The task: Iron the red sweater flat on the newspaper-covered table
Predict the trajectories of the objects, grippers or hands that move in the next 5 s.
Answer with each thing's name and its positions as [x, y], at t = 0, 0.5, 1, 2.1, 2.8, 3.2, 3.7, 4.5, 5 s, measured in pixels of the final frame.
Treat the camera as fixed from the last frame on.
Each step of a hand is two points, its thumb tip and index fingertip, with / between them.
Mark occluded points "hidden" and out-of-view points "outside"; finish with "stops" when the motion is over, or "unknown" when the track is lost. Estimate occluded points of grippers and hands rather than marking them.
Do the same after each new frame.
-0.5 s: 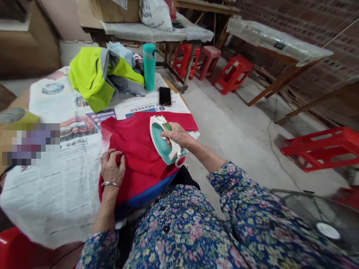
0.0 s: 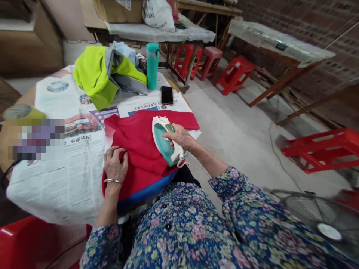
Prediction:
teal and white iron: [167, 140] [168, 144] [168, 144] [168, 140] [168, 138] [165, 136] [164, 133] [172, 113] [159, 137]
left hand: [124, 153]/[124, 151] [123, 152]/[124, 151] [124, 152]/[124, 151] [124, 152]/[124, 152] [123, 153]/[125, 152] [122, 156]/[125, 152] [122, 164]/[124, 156] [150, 174]/[152, 167] [142, 177]/[146, 173]
right hand: [160, 136]/[167, 132] [160, 140]/[167, 136] [160, 140]/[167, 136] [158, 136]/[165, 131] [157, 134]/[164, 131] [158, 133]/[163, 128] [158, 130]/[161, 126] [167, 114]/[173, 107] [155, 136]/[157, 131]

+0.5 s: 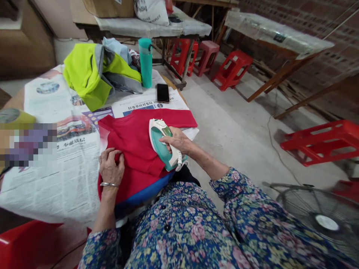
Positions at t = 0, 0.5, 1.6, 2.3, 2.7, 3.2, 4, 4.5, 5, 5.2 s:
teal and white iron: [165, 144] [165, 144] [165, 140] [165, 138] [162, 136] [160, 133] [168, 112] [155, 137] [144, 151] [146, 149]
left hand: [120, 154]/[121, 153] [120, 154]/[120, 153] [121, 154]/[121, 153] [120, 155]/[122, 153] [119, 158]/[122, 153] [120, 165]/[122, 157] [148, 175]/[151, 168] [140, 178]/[144, 174] [61, 190]/[59, 194] [64, 186]/[45, 192]
right hand: [157, 140]/[163, 136] [157, 140]/[163, 136] [155, 136]/[162, 130] [154, 134]/[161, 131] [155, 132]/[159, 127] [154, 130]/[158, 126] [163, 113]/[168, 106] [151, 137]/[153, 131] [138, 153]/[139, 146] [137, 150]/[141, 143]

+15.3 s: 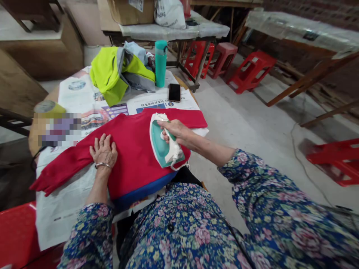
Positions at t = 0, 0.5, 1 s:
teal and white iron: [166, 140] [152, 139] [149, 153]
left hand: [113, 143]/[110, 135] [113, 146]/[112, 137] [155, 152]/[146, 140]
right hand: [153, 122]/[161, 126] [135, 122]/[139, 123] unknown

